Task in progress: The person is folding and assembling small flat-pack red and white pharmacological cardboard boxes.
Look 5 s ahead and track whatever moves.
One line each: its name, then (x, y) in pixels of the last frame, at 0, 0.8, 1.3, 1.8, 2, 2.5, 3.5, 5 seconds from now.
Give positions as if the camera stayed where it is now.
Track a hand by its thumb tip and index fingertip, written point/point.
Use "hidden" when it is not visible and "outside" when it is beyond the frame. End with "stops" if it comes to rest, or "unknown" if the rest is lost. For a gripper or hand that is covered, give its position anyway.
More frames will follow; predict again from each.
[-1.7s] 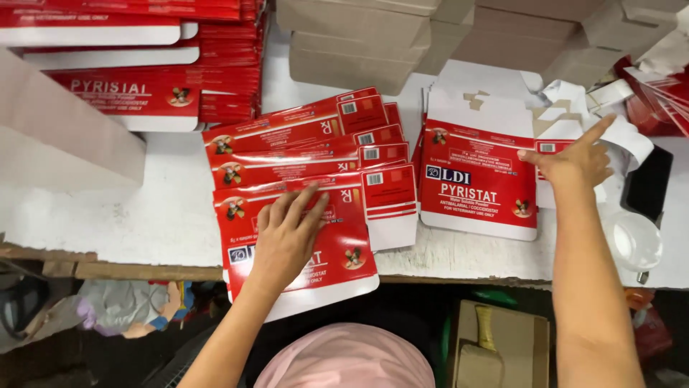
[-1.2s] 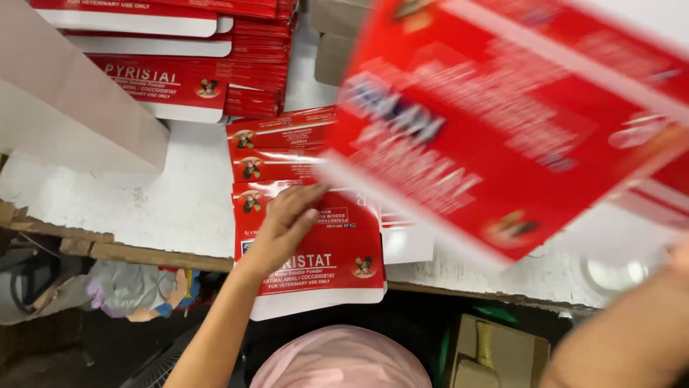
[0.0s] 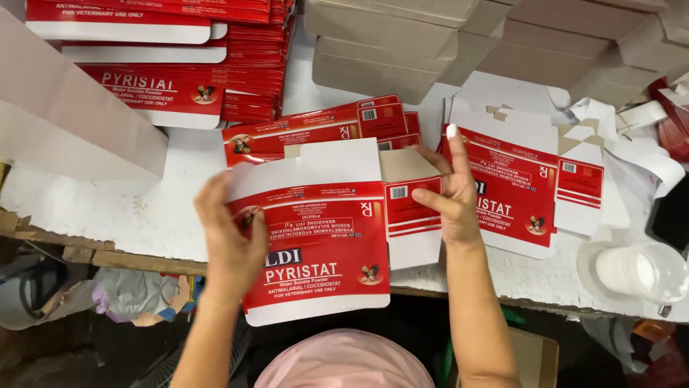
red and white Pyristat carton: (328, 237) (332, 234) (336, 233) (334, 250) (358, 245) (309, 250) (321, 275) (324, 314)
red and white Pyristat carton: (511, 183) (511, 183) (511, 183) (511, 183) (511, 183) (511, 183) (511, 183) (453, 82)
left hand: (267, 215)/(234, 175) (305, 226)/(255, 191) (298, 227)/(250, 192) (245, 211)/(253, 181) (300, 196)/(300, 172) (280, 201)/(255, 178) (296, 221)/(260, 199) (322, 230)/(310, 207)
right hand: (416, 195)/(452, 127) (385, 188)/(389, 143) (300, 212)/(286, 180) (436, 164)/(490, 119) (453, 168)/(504, 122) (348, 163)/(345, 127) (412, 190)/(424, 154) (548, 124)/outside

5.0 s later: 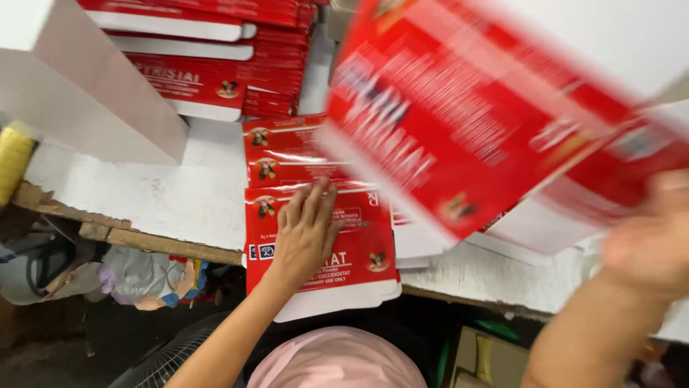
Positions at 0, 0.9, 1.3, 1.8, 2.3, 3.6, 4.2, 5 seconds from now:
red and white Pyristat carton: (484, 108) (373, 268) (345, 248) (344, 248) (344, 243) (340, 273) (331, 252) (342, 277)
left hand: (338, 237)/(328, 214) (285, 203)/(291, 190) (299, 226)/(270, 193) (323, 240)/(274, 198) (318, 238)/(272, 196) (265, 219)/(271, 215) (323, 234)/(268, 187) (329, 250)/(284, 196)
right hand: (575, 155)/outside (464, 197)/(433, 183) (427, 217)/(463, 163) (429, 214)/(439, 182) (309, 222)/(288, 188) (410, 203)/(429, 162) (356, 205)/(352, 180) (440, 213)/(444, 187)

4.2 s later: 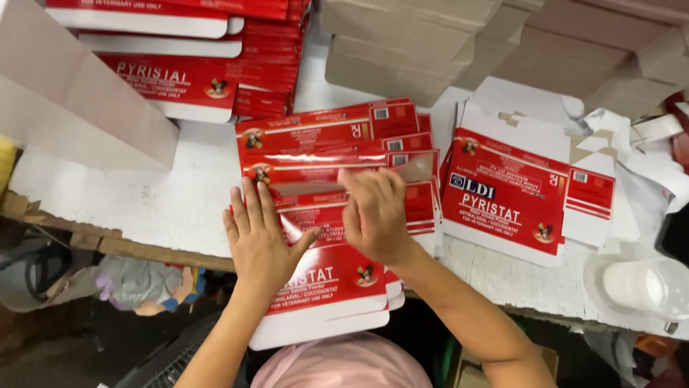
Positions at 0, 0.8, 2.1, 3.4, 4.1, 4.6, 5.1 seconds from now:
red and white Pyristat carton: (328, 248) (340, 274) (336, 322) stops
red and white Pyristat carton: (511, 189) (511, 189) hidden (342, 276) (337, 245) stops
left hand: (319, 229)/(258, 183) (326, 247)/(274, 193) (347, 237)/(348, 203) (243, 204)/(251, 208) (315, 245)/(268, 186) stops
right hand: (352, 197)/(346, 172) (442, 203)/(446, 174) unknown

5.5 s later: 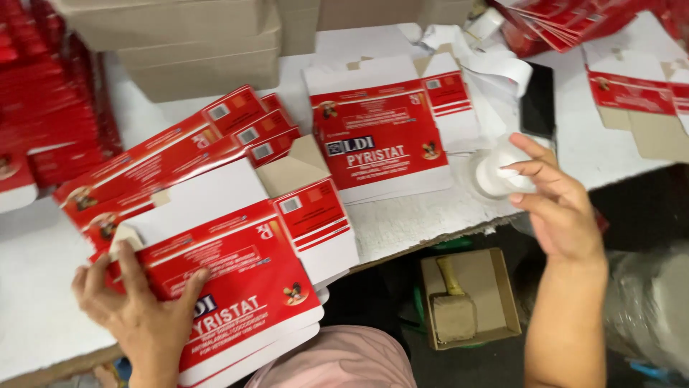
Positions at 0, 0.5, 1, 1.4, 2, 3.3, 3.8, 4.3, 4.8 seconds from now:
red and white Pyristat carton: (231, 264) (235, 267) (233, 267) (232, 264) (230, 286) (222, 308) (226, 282) (225, 270) (211, 281)
red and white Pyristat carton: (385, 129) (385, 129) (385, 129) (385, 129) (385, 129) (385, 129) (385, 129) (403, 122) (338, 72)
left hand: (204, 278)/(125, 245) (213, 265)/(143, 241) (210, 265)/(130, 247) (204, 268)/(129, 253) (126, 272)/(104, 237) (182, 277)/(73, 257) (214, 260)/(101, 235) (231, 251)/(219, 221) (236, 265)/(217, 232)
right hand: (506, 203)/(506, 176) (318, 189)/(309, 147) (212, 254)/(183, 211) (191, 266)/(161, 239) (308, 163)/(338, 85) (317, 172)/(320, 120) (307, 160)/(342, 100) (440, 90)/(501, 34) (514, 94)/(507, 62)

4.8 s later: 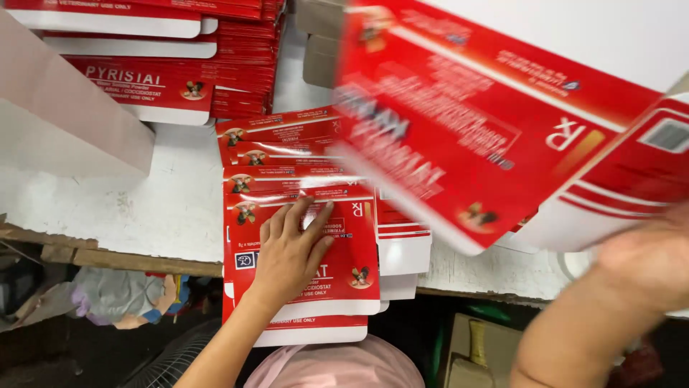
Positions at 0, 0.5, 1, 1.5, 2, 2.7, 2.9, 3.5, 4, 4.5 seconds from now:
red and white Pyristat carton: (495, 113) (290, 240) (332, 269) (319, 248) (323, 243) (329, 239) (329, 237) (327, 240) (325, 243) (316, 248)
left hand: (331, 241)/(328, 207) (211, 231)/(224, 199) (237, 213)/(247, 214) (252, 216)/(235, 183) (305, 235)/(262, 190) (306, 234)/(262, 191) (305, 233)/(262, 191) (302, 233)/(254, 190) (306, 234)/(258, 193) (302, 232)/(253, 204)
right hand: (679, 187)/(682, 158) (414, 191)/(459, 146) (449, 199)/(457, 153) (419, 210)/(448, 152) (422, 201)/(425, 168) (422, 201)/(434, 173) (423, 199)/(446, 166) (296, 207)/(267, 180) (301, 193)/(284, 171) (374, 189)/(384, 144)

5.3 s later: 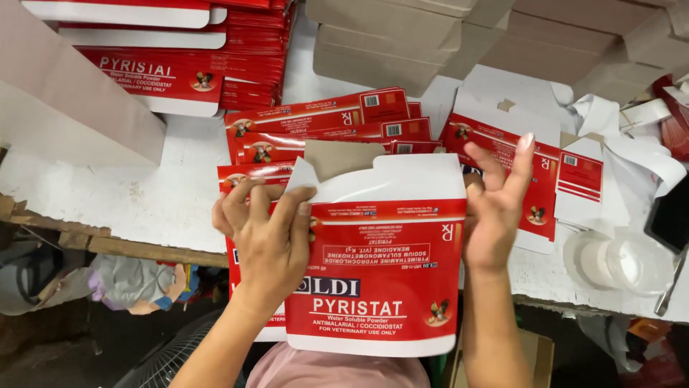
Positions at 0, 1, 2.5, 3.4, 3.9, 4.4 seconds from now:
red and white Pyristat carton: (377, 259) (322, 254) (325, 238) hidden hidden hidden
red and white Pyristat carton: (511, 172) (511, 172) (511, 172) (300, 241) (332, 273) (335, 235)
left hand: (304, 206)/(309, 193) (325, 222)/(263, 170) (329, 222)/(342, 194) (226, 224)/(232, 218) (238, 211)/(241, 209) (308, 233)/(257, 180)
right hand: (468, 192)/(528, 141) (393, 226)/(394, 209) (555, 162)/(655, 129) (420, 192)/(463, 133) (469, 202)/(439, 192) (438, 199)/(485, 147)

